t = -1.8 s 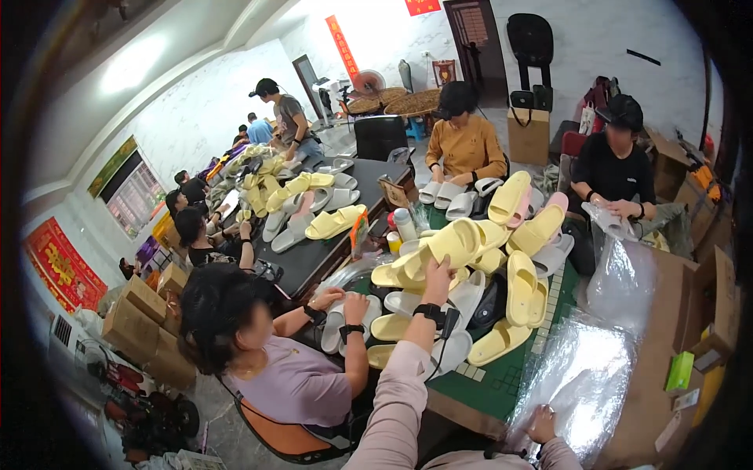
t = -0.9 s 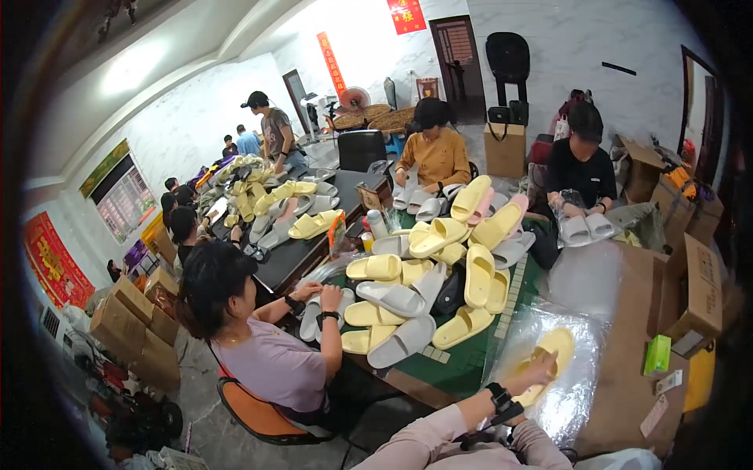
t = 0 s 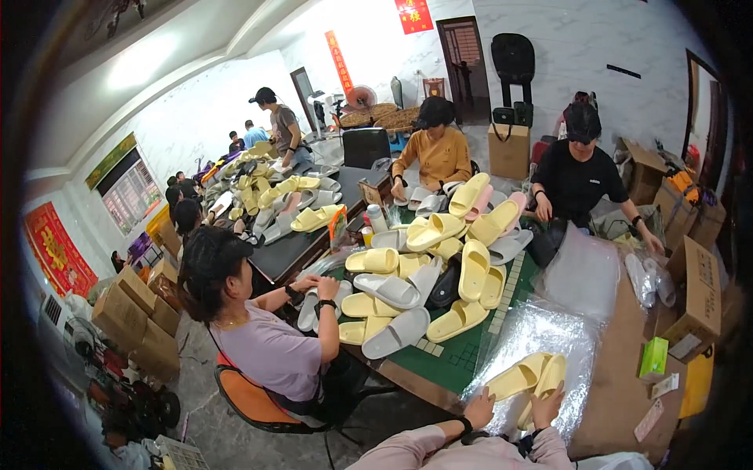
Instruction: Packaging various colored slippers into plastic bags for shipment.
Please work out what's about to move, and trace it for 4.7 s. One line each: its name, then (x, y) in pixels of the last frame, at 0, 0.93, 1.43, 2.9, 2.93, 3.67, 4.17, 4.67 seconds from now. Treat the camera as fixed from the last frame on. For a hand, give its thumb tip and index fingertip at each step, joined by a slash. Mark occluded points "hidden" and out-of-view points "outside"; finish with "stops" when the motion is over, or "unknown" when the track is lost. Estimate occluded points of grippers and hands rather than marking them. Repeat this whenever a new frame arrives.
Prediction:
left hand: (488, 413)/(491, 399) (491, 414)/(493, 396) (491, 413)/(491, 397) (495, 402)/(485, 397) (496, 403)/(487, 399) (499, 411)/(494, 414) stops
right hand: (532, 398)/(564, 383) (534, 396)/(572, 382) (531, 392)/(549, 383) (528, 396)/(534, 393) (530, 396)/(536, 392) (528, 403)/(544, 388) (530, 408)/(554, 388) (510, 398)/(518, 388)

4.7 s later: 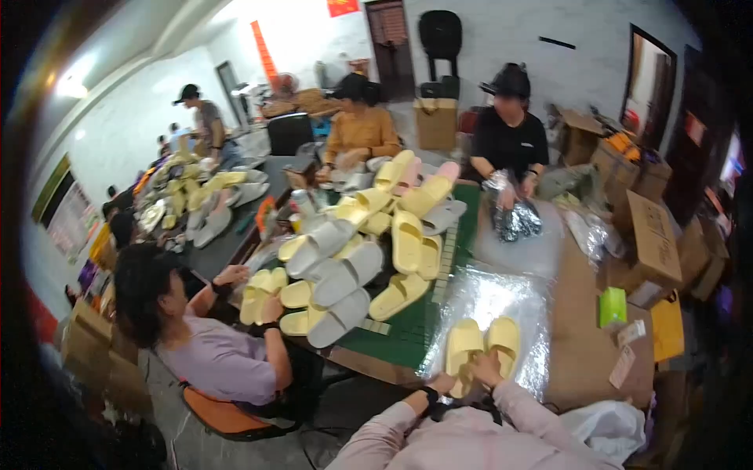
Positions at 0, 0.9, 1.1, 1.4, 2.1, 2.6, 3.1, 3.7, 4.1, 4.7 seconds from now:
pair of yellow slippers: (482, 349) (509, 347) (509, 357) (491, 380) (499, 393) (517, 379) (500, 348) (470, 334) (480, 340) (477, 332)
clear plastic bag: hidden (489, 325) (489, 325) (498, 324) (501, 319) (497, 319) (492, 328) (468, 329) stops
left hand: (451, 382)/(454, 377) (458, 395)/(461, 377) (446, 392)/(454, 368) (449, 383)/(454, 371) (472, 352)/(478, 345) (480, 357)/(489, 343) (485, 389)/(501, 378) (484, 354)/(496, 340) (490, 332)/(501, 322) (503, 356)/(514, 350)
right hand: (467, 366)/(473, 353) (514, 351)/(512, 347) (513, 364)/(514, 355) (496, 385)/(489, 375) (504, 402)/(501, 393) (506, 392)/(508, 390) (486, 369)/(489, 364) (495, 355)/(502, 338) (532, 358)/(548, 349) (530, 340)/(525, 329)

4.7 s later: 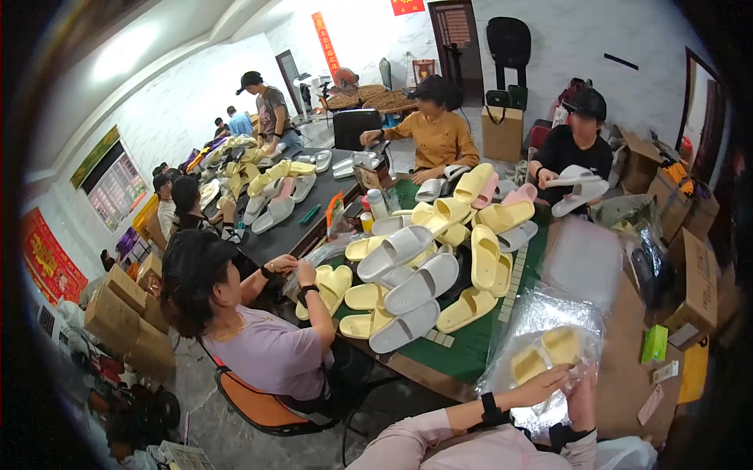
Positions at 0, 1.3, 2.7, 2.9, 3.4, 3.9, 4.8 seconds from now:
pair of yellow slippers: (545, 356) (617, 366) stops
clear plastic bag: (546, 357) (620, 376) stops
stack of clear plastic bags: (546, 350) (546, 350) (526, 355) (529, 356) stops
left hand: (566, 381)/(574, 377) (500, 414)/(510, 400) (475, 381)/(470, 375) (471, 382)/(465, 374) (485, 382)/(473, 377) (446, 304)/(429, 285) (408, 262)/(408, 257)
right hand: (589, 370)/(585, 359) (622, 391)/(628, 386) (531, 405)/(534, 407) (537, 400)/(540, 409) (546, 391)/(559, 397) (489, 413)/(495, 399) (493, 458)/(496, 460)

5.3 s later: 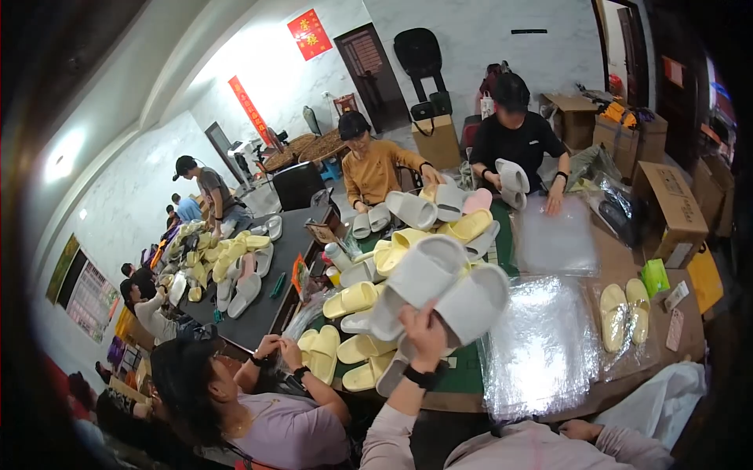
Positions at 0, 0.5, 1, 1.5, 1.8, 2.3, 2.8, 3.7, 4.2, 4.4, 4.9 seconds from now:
pair of grey slippers: (441, 296) (543, 330) (552, 352) (539, 355) (540, 353) (540, 351) (539, 353) (537, 354) (536, 354) (537, 348) (543, 325)
left hand: (431, 315)/(434, 301) (545, 326)/(547, 318) (561, 330)/(558, 327) (543, 368)/(541, 352) (536, 381)/(532, 368) (533, 392)/(533, 385) (533, 399)/(533, 389) (527, 400)/(527, 396) stops
right hand: (556, 434)/(555, 435) (569, 431)/(565, 429) (579, 415)/(573, 410) (562, 371)/(558, 364) (554, 372)/(550, 363) (538, 365)/(539, 353) (536, 363)/(539, 352) (534, 365)/(542, 352) (532, 365)/(541, 353) (538, 357)/(547, 346) (549, 332)/(551, 325)

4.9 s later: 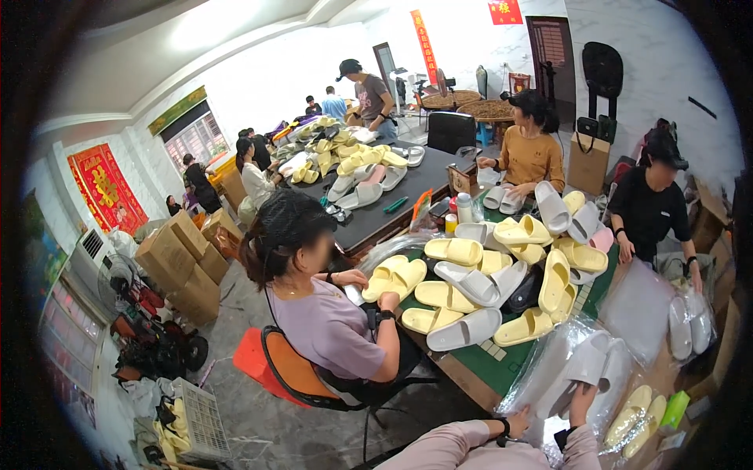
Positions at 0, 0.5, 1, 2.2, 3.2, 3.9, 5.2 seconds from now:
pair of grey slippers: (585, 371) (569, 377) (574, 393) (541, 455) (530, 469) (550, 439) (598, 377)
clear plastic bag: (565, 382) (565, 382) (565, 382) (576, 377) (573, 385) (581, 373) (581, 379)
left hand: (518, 434)/(524, 428) (519, 431)/(530, 422) (522, 431)/(530, 426) (543, 395)/(544, 395) (524, 419)/(538, 404) (541, 401)/(551, 397) (566, 425)/(579, 417)
right hand: (582, 384)/(587, 379) (582, 388)/(581, 380) (591, 404)/(588, 397) (547, 468)/(545, 459) outside (552, 446)/(556, 439) (574, 404)/(573, 395)

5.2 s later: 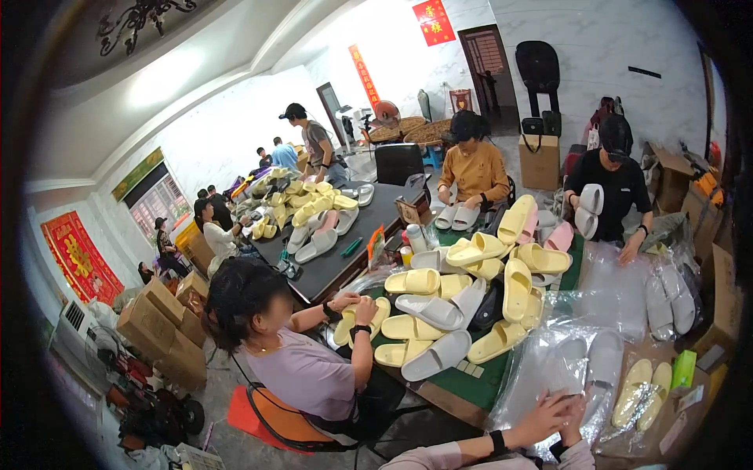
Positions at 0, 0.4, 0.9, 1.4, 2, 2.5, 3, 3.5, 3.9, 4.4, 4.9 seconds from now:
pair of grey slippers: (585, 370) (586, 361) (588, 367) (550, 393) (541, 389) (547, 383) (549, 390) (547, 385) (631, 375) (645, 378) (645, 378)
clear plastic bag: (562, 378) (573, 375) (575, 378) (553, 394) (541, 395) (543, 390) (546, 398) (547, 385) (610, 384) (637, 394) (637, 394)
left hand: (560, 423)/(572, 413) (547, 436)/(569, 425) (524, 418)/(534, 391) (532, 428)/(548, 420) (545, 422)/(558, 412) (548, 420)/(562, 411) (544, 426)/(558, 417) (523, 416)/(527, 410) (507, 437)/(518, 425) (501, 436)/(514, 425) (506, 431)/(516, 424)
right hand: (567, 401)/(563, 392) (574, 382)/(585, 372) (573, 377)/(584, 370) (556, 402)/(562, 389) (546, 430)/(561, 393) (555, 416)/(564, 388) (551, 418)/(565, 403) (577, 416)/(584, 403) (626, 408)/(634, 392) (525, 430)/(530, 421) (511, 448)/(527, 434)

